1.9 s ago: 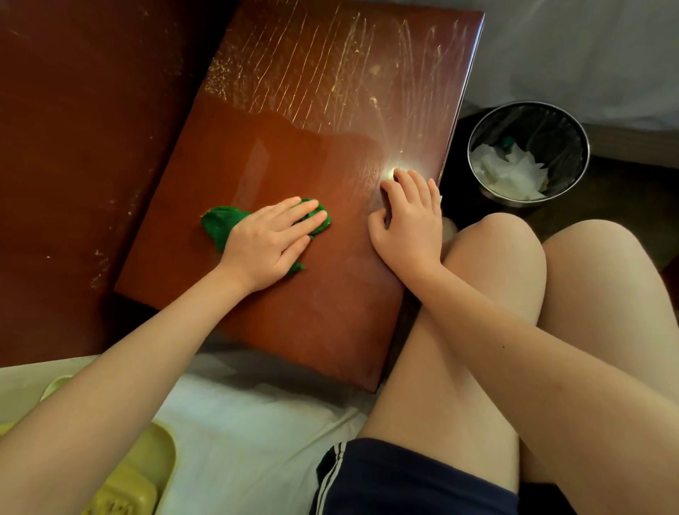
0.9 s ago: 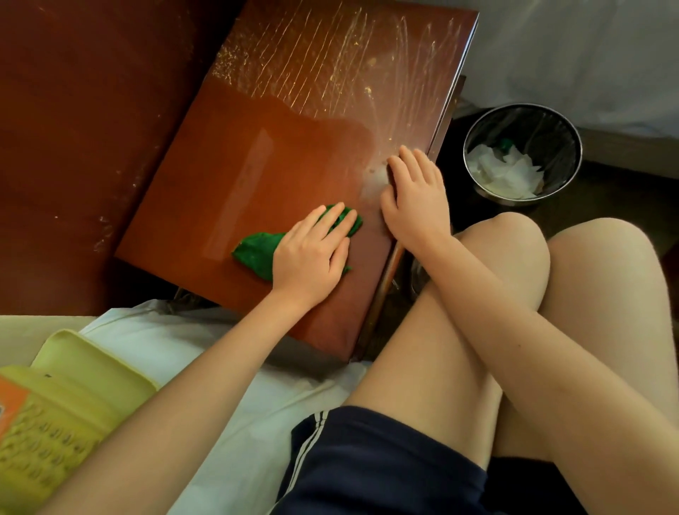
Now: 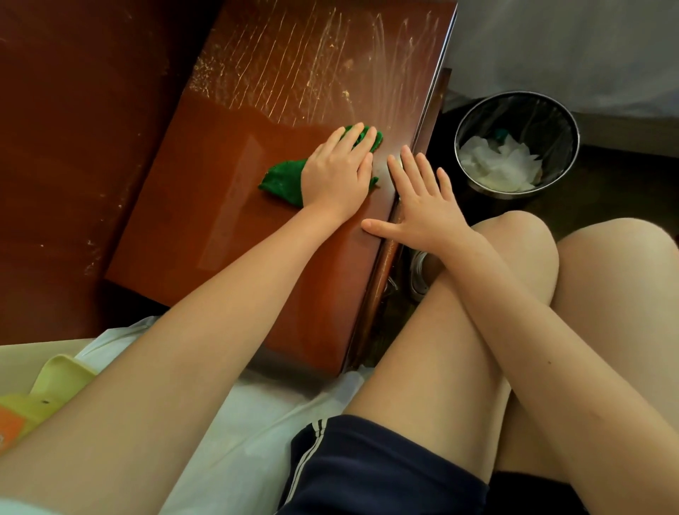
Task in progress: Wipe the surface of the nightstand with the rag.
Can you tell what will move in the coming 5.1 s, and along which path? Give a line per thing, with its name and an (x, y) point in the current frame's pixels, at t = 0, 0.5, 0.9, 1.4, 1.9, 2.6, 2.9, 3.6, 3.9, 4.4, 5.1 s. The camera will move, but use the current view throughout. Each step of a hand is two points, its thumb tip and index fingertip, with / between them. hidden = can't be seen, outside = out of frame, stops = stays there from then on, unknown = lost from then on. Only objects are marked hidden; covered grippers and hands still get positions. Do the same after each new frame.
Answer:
green rag: (323, 173) (305, 245) (321, 195) (346, 182) (296, 211) (293, 261) (285, 248) (311, 235) (266, 238) (299, 280) (296, 294)
left hand: (364, 152)/(367, 128) (348, 234)/(353, 207) (364, 180)/(367, 159) (392, 177)/(400, 158) (339, 197)/(346, 173) (333, 264)/(350, 244) (327, 231)/(333, 204) (351, 243)/(370, 223) (307, 225)/(315, 201) (340, 289)/(357, 267) (341, 278)/(343, 251)
right hand: (362, 219)/(393, 150) (375, 213)/(396, 156) (378, 215)/(399, 158) (414, 192)/(415, 151) (378, 191)/(383, 153) (387, 178)/(380, 151) (389, 180)/(379, 154) (395, 183)/(379, 158) (379, 197)/(365, 169) (369, 219)/(355, 190) (367, 224)/(355, 193)

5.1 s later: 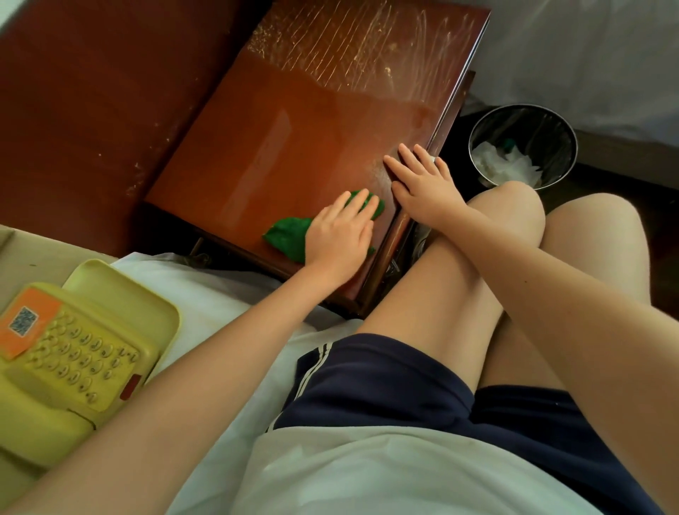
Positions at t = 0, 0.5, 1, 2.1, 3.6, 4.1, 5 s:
green rag: (324, 231) (284, 265) (332, 226) (345, 192) (289, 156) (341, 140) (241, 125)
left hand: (367, 220)/(370, 200) (320, 251)/(324, 230) (376, 212)/(382, 187) (386, 186)/(398, 168) (322, 124)/(323, 105) (379, 132)/(396, 109) (258, 90)/(256, 75)
right hand: (394, 178)/(386, 152) (397, 185)/(389, 157) (401, 181)/(393, 153) (410, 172)/(412, 140) (388, 188)/(401, 146) (379, 173)/(389, 136) (335, 143)/(349, 111)

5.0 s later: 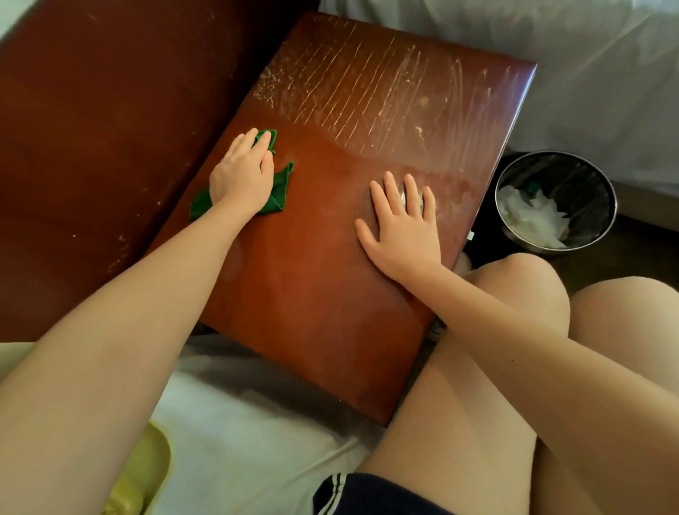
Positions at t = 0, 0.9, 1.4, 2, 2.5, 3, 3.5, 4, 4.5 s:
green rag: (245, 186) (237, 143) (252, 197) (240, 133) (240, 132) (268, 204) (249, 161) (241, 121) (244, 127)
left hand: (266, 149)/(264, 129) (261, 108)/(263, 91) (287, 170)/(294, 146) (257, 98)/(251, 81) (263, 96)/(265, 80) (306, 178)/(315, 156) (278, 129)/(282, 109) (261, 84)/(256, 67) (269, 93)/(270, 76)

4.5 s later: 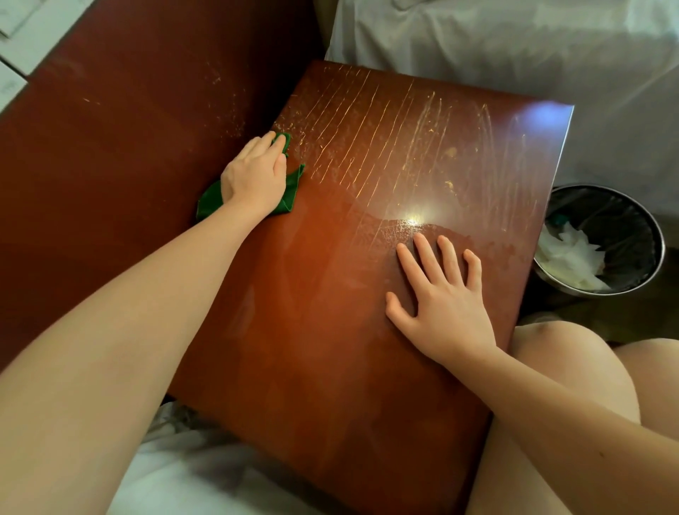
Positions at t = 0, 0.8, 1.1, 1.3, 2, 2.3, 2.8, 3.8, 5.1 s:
green rag: (254, 186) (271, 235) (255, 192) (256, 175) (258, 182) (269, 222) (274, 244) (262, 163) (264, 195)
left hand: (281, 151)/(280, 132) (306, 204)/(311, 179) (276, 157)/(271, 136) (274, 139)/(266, 120) (282, 144)/(281, 126) (306, 190)/(309, 165) (312, 220)/(325, 196) (286, 130)/(286, 112) (300, 166)/(308, 141)

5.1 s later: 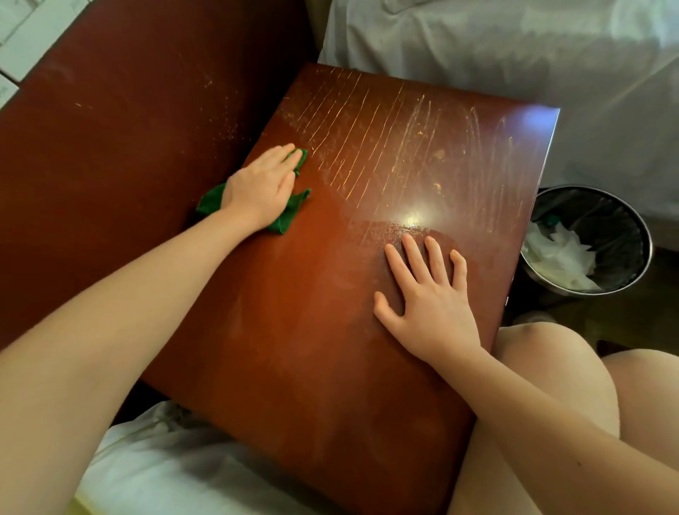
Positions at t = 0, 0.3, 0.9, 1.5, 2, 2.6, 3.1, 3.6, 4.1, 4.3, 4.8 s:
green rag: (256, 196) (254, 161) (266, 201) (278, 228) (255, 171) (297, 255) (271, 229) (256, 172) (291, 254) (307, 305) (273, 231)
left hand: (291, 168)/(299, 143) (276, 129)/(273, 110) (304, 177)/(314, 153) (319, 208)/(330, 186) (279, 138)/(278, 119) (337, 236)/(349, 213) (310, 199)/(321, 175) (281, 138)/(279, 119) (333, 230)/(340, 204) (349, 290)/(362, 263) (310, 197)/(314, 173)

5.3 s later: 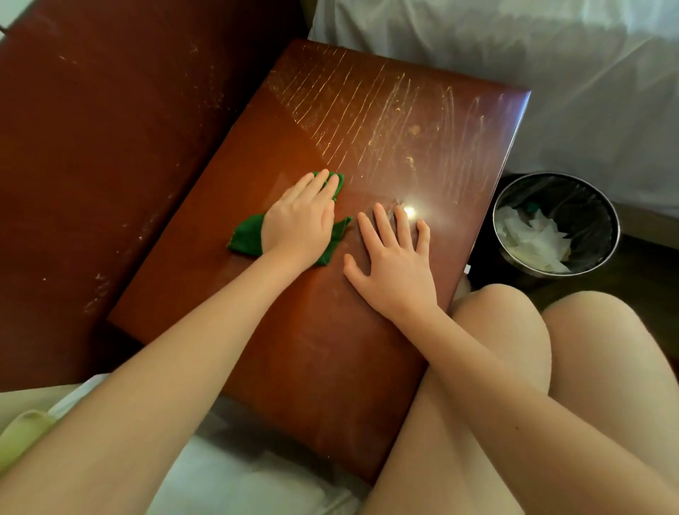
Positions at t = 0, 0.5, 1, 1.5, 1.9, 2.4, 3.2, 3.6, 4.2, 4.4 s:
green rag: (291, 226) (288, 257) (366, 296) (328, 246) (392, 321) (336, 289) (315, 307) (300, 222) (304, 220) (328, 253)
left hand: (329, 198)/(331, 173) (318, 217)/(309, 191) (411, 271)/(411, 244) (348, 205)/(327, 183) (445, 306)/(443, 280) (360, 245)/(341, 218) (351, 266)/(344, 235) (322, 183)/(308, 162) (330, 181)/(319, 159) (355, 217)/(348, 194)
right hand: (347, 249)/(361, 206) (379, 259)/(389, 224) (436, 249)/(432, 212) (443, 257)/(434, 220) (465, 246)/(450, 210) (451, 263)/(442, 227) (410, 265)/(413, 223) (405, 235)/(391, 198) (403, 230)/(382, 207) (401, 231)/(382, 208)

